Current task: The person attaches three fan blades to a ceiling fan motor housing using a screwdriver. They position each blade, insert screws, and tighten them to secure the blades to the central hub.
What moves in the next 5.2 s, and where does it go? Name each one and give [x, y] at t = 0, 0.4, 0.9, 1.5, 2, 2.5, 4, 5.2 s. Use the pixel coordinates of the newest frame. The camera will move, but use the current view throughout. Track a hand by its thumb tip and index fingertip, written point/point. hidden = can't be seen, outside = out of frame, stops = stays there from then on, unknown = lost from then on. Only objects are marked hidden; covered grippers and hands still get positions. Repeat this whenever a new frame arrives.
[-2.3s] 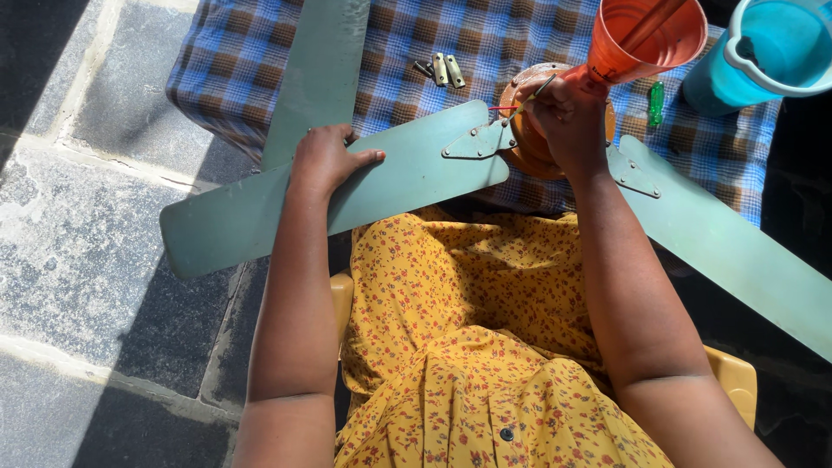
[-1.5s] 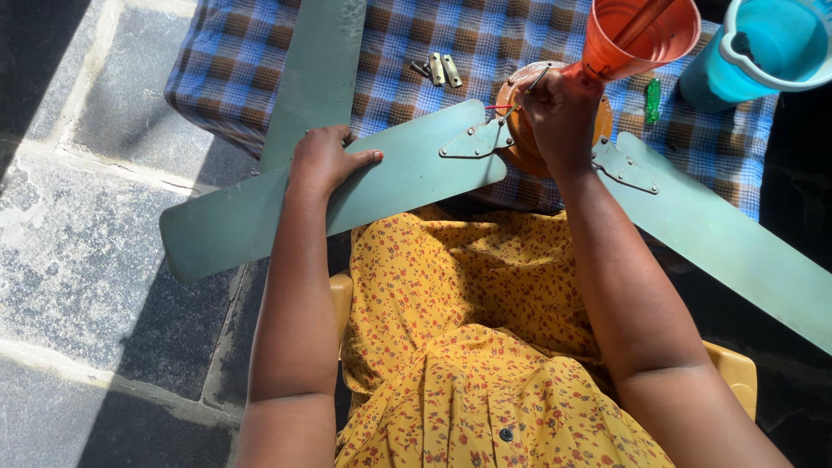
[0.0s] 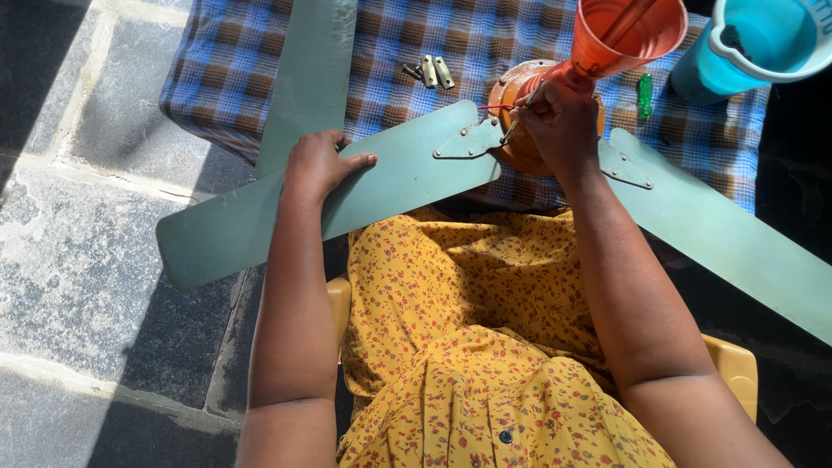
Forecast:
orange ceiling fan motor with two attached blades: [546, 112] [546, 112] [546, 112] [546, 112] [546, 112] [546, 112] [546, 112] [554, 128]
thin yellow-handled screwdriver: [524, 109] [544, 115] [664, 136] [636, 124] [625, 128] [616, 140] [654, 166] [654, 156]
left hand: [378, 164]/[344, 154] [379, 164]/[344, 149] [469, 178]/[448, 127] [532, 186]/[518, 117] [529, 185]/[517, 118] [529, 183]/[515, 117] [519, 193]/[518, 130] [504, 196]/[498, 142]
right hand: [514, 112]/[530, 112] [550, 114]/[557, 104] [666, 140]/[669, 128] [639, 125]/[639, 109] [628, 122]/[630, 121] [624, 140]/[622, 127] [672, 174]/[676, 168] [666, 172]/[665, 162]

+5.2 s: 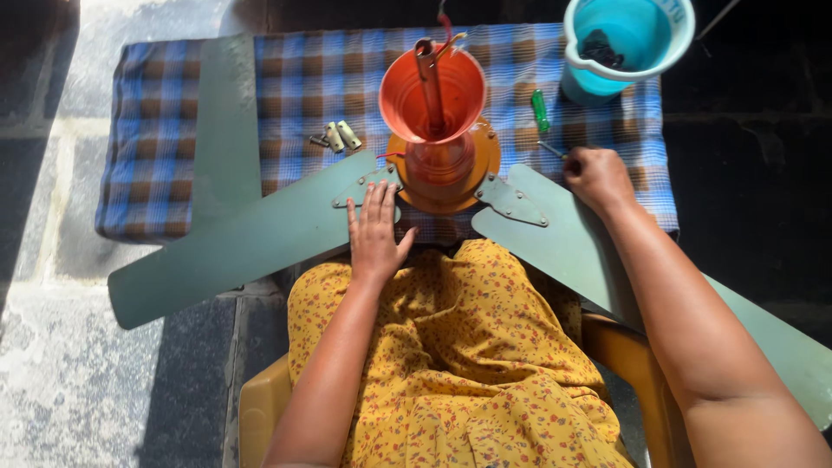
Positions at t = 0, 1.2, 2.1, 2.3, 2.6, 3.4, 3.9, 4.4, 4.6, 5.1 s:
orange ceiling fan motor with two attached blades: [441, 159] [436, 167] [436, 167] [436, 167] [436, 167] [459, 148] [440, 152] [459, 150] [445, 158] [429, 159]
pale green fan blade: [227, 130] [213, 147] [135, 123] [94, 123] [167, 145] [386, 171] [298, 162] [235, 125] [266, 109] [265, 73]
thin yellow-handled screwdriver: [562, 156] [579, 167] stops
left hand: [415, 230]/[390, 184] [191, 236]/[176, 239] [93, 207]/[96, 209] [50, 232]/[63, 229] [75, 339]/[93, 333] [280, 332]/[318, 310] [240, 310]/[276, 301] [243, 227]/[270, 240] [241, 207]/[265, 213] [233, 151]/[247, 164]
right hand: [569, 171]/[567, 162] [429, 257]/[425, 245] [434, 266]/[434, 255] [441, 271]/[442, 263] [517, 268]/[527, 241] outside [805, 370]/[812, 321] [761, 350]/[761, 339] [739, 372]/[742, 340] [699, 435]/[688, 413]

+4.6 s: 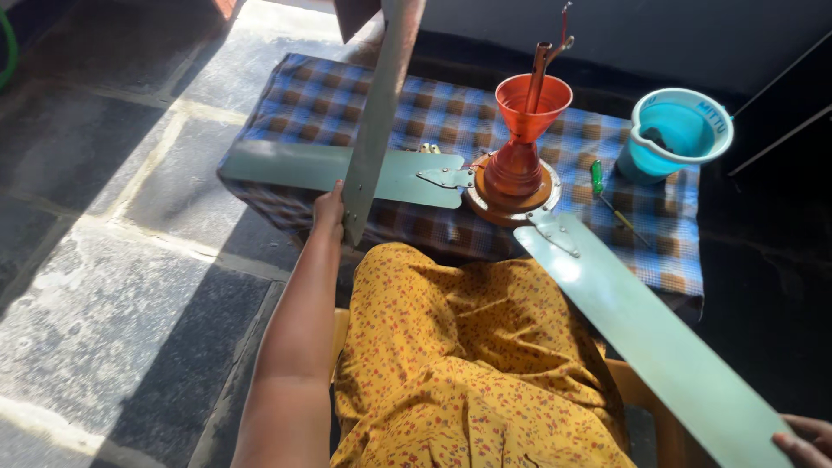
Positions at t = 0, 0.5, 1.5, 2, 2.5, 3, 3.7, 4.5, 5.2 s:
orange ceiling fan motor with two attached blades: [512, 179] [506, 169] [546, 194] [547, 208] [547, 208] [569, 223] [586, 201] [537, 168] [516, 168]
pale green fan blade: [382, 110] [389, 87] [421, 108] [729, 283] [674, 165] [581, 209] [568, 208] [603, 210] [603, 210]
left hand: [338, 176]/[351, 189] [347, 133]/[350, 149] [382, 233]/[391, 268] [551, 289]/[554, 313] [577, 404]/[615, 374] [592, 459]/[627, 456] [585, 430]/[615, 427] [575, 384]/[602, 376] [516, 411]/[539, 396]
right hand: [745, 409]/[749, 388] [703, 453]/[693, 437] [657, 444]/[634, 427] [672, 380]/[665, 315] [714, 250]/[715, 225] [609, 254]/[614, 236] [579, 223]/[604, 209] [512, 105]/[514, 103] [522, 87]/[516, 106]

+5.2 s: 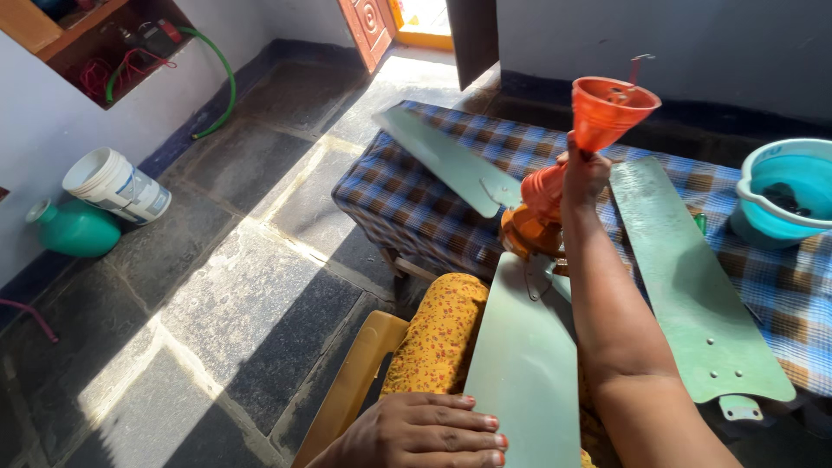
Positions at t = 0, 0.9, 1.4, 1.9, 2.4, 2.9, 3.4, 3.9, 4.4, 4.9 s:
orange ceiling fan motor with two attached blades: [539, 214] [552, 187] [545, 195] [545, 203] stops
pale green fan blade: [689, 279] [689, 279] [689, 279] [689, 279] [666, 265] [666, 253] [724, 180] [470, 151] [420, 150] [671, 232]
left hand: [464, 466]/[495, 457] [243, 266]/[292, 240] [298, 266]/[297, 266] [419, 244]/[396, 211] [414, 254]/[392, 234] [420, 266]/[399, 234] [416, 244]/[408, 230] [429, 227]/[431, 210] [393, 179]/[400, 176] [478, 268]/[498, 287]
right hand: [571, 134]/[565, 152] [593, 114]/[586, 128] [562, 125]/[560, 132] [537, 161]/[541, 147] [695, 330]/[759, 303] [726, 313]/[752, 305] [703, 317]/[722, 312] [500, 214]/[500, 210] [654, 223]/[647, 244] [587, 258]/[582, 218]

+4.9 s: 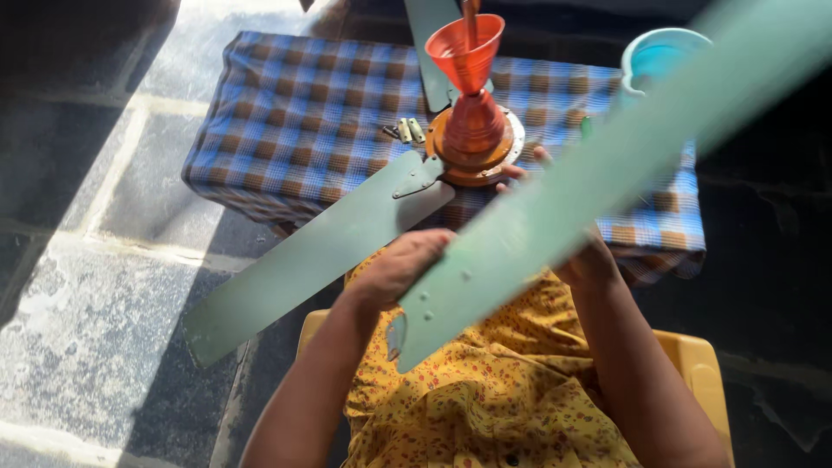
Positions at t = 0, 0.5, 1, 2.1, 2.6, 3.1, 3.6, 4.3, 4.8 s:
pale green fan blade: [611, 162] [765, 260] [716, 235] [662, 216] [655, 221] [647, 223] [642, 219] [625, 219] [629, 221]
left hand: [441, 241]/[464, 255] [510, 259]/[537, 267] [493, 178]/[438, 124] [482, 169]/[438, 109] [510, 191]/[515, 202] [517, 183]/[531, 192] [515, 188]/[529, 197] [514, 191]/[527, 207] [519, 192]/[533, 209]
right hand: [559, 213]/[537, 165] [761, 282]/[752, 283] [683, 237]/[691, 230] [624, 215]/[629, 214] [614, 221]/[618, 218] [612, 237]/[609, 239] [548, 230]/[557, 179] [538, 231]/[541, 165] [540, 235]/[543, 166]

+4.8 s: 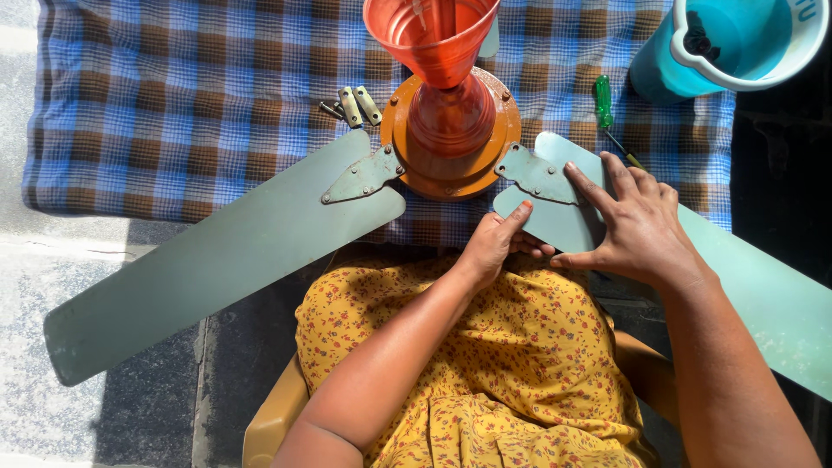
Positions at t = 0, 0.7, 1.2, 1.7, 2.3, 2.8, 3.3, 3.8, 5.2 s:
pale green fan blade: [689, 266] [680, 269] [654, 252] [674, 250] [678, 256] [718, 268] [695, 244] [700, 260] [699, 269]
small metal screw: hidden hidden hidden hidden hidden [592, 69] [530, 109] [518, 142] [521, 152]
left hand: [527, 203]/[545, 223] [518, 209]/[539, 231] [521, 209]/[543, 232] [531, 199]/[551, 216] [549, 197]/[558, 207] [545, 195]/[561, 205] [543, 187]/[556, 203] [546, 197]/[557, 208] [551, 198]/[561, 214]
right hand: [558, 273]/[565, 169] [678, 160]/[683, 140] [639, 173]/[639, 159] [648, 151]/[650, 149] [624, 160]/[631, 151] [605, 70]/[603, 60] [539, 117]/[539, 105] [529, 141]/[524, 130] [530, 147]/[517, 133]

